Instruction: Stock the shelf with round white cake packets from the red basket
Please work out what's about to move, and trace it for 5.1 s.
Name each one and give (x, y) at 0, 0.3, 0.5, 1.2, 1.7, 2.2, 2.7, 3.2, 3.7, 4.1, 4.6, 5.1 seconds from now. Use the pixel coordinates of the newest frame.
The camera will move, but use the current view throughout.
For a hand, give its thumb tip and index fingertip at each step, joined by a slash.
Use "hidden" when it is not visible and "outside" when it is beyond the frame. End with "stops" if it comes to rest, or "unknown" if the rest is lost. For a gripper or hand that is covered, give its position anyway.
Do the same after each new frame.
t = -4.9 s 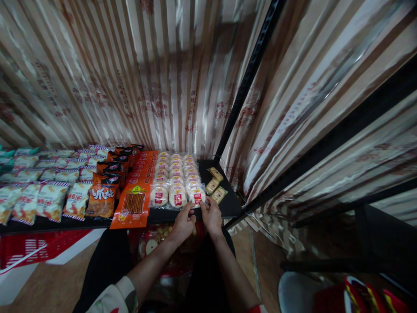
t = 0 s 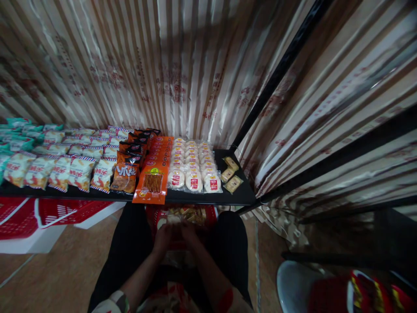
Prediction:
round white cake packet with red label: (173, 220) (175, 222) (175, 224) (176, 229) (179, 226) (181, 227) (180, 224) (181, 227) (182, 230) (183, 231) (183, 225) (181, 217)
left hand: (170, 228)/(173, 226) (172, 221)/(172, 224) (170, 221)/(173, 222) (176, 226)/(176, 223) (177, 230)/(176, 221) (178, 233)/(177, 224) (177, 231)/(174, 224) (182, 238)/(181, 231) (178, 232)/(178, 227) (180, 234)/(178, 229) (178, 230)/(177, 226) (177, 221)/(174, 218)
right hand: (177, 221)/(174, 219) (180, 225)/(176, 221) (179, 229)/(175, 224) (182, 241)/(175, 231) (188, 242)/(182, 230) (191, 241)/(195, 221) (180, 243)/(180, 236) (189, 235)/(187, 231) (193, 233)/(190, 227) (192, 231)/(188, 230) (190, 231)/(191, 223) (188, 223)/(189, 214)

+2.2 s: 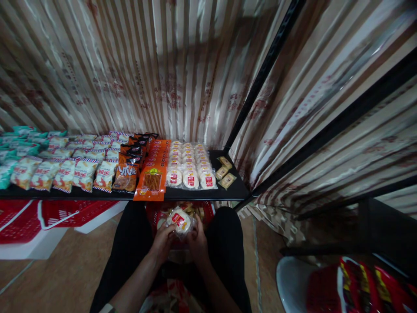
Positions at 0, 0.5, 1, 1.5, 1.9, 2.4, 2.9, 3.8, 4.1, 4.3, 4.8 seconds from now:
round white cake packet with red label: (180, 221) (179, 219) (179, 221) (180, 224) (181, 226) (181, 221) (180, 214) (177, 188) (176, 185) stops
left hand: (176, 225)/(176, 219) (176, 225)/(173, 219) (181, 229)/(179, 224) (177, 224)/(177, 220) (178, 225)/(177, 223) (177, 222)/(176, 220) (176, 214)/(173, 212) (170, 202)/(168, 189) (172, 201)/(172, 188) (173, 201)/(176, 189) (174, 201)/(176, 189)
right hand: (189, 234)/(192, 215) (179, 235)/(179, 230) (187, 226)/(185, 224) (190, 224)/(188, 220) (190, 223)/(187, 223) (188, 223)/(189, 217) (186, 216)/(187, 209) (182, 188)/(183, 183) (181, 185)/(182, 180) stops

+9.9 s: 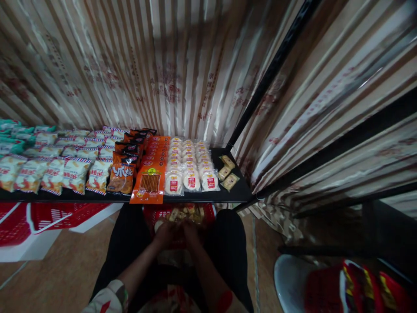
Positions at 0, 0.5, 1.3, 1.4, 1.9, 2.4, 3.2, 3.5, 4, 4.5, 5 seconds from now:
round white cake packet with red label: hidden (181, 226) (186, 222) (187, 221) (188, 220) (187, 221) (191, 210) (194, 201) (195, 195) (194, 191) (194, 189)
right hand: (182, 222)/(181, 223) (184, 220)/(183, 220) (191, 222)/(192, 219) (192, 222)/(193, 219) (194, 224)/(198, 221) (193, 225)/(195, 221) (196, 214)/(196, 212) (200, 206)/(199, 204) (201, 200)/(201, 200) (199, 196)/(200, 196) (199, 195)/(200, 194)

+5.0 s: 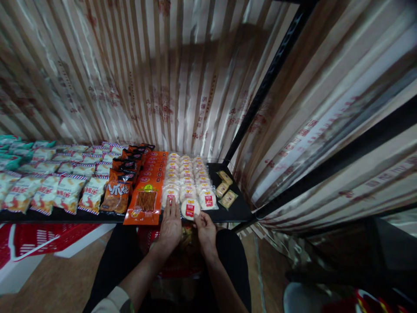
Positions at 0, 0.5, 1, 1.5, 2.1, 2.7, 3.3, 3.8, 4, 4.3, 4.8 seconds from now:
round white cake packet with red label: (190, 208) (189, 208) (187, 209) (186, 207) (178, 207) (174, 205) (173, 205) (173, 204) (174, 203) (174, 201) (174, 200)
left hand: (175, 220)/(177, 202) (170, 217)/(177, 202) (174, 218)/(179, 205) (176, 221)/(181, 208) (170, 221)/(175, 209) (168, 221)/(172, 207) (174, 214)/(170, 201) (171, 214)/(170, 201) (171, 213)/(170, 200) (171, 210)/(170, 198) (172, 208)/(170, 196)
right hand: (196, 214)/(196, 213) (195, 215)/(196, 213) (193, 215)/(193, 214) (192, 212)/(192, 212) (185, 212)/(184, 211) (181, 213)/(182, 208) (184, 212)/(184, 204) (183, 209)/(184, 197) stops

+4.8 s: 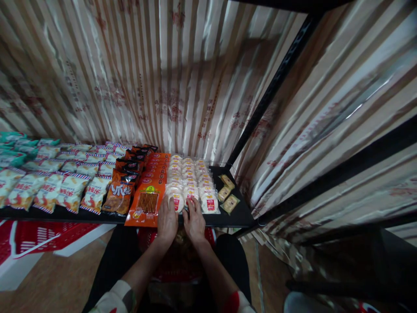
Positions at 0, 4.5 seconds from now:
right hand: (187, 211)/(187, 199) (168, 252)/(169, 244)

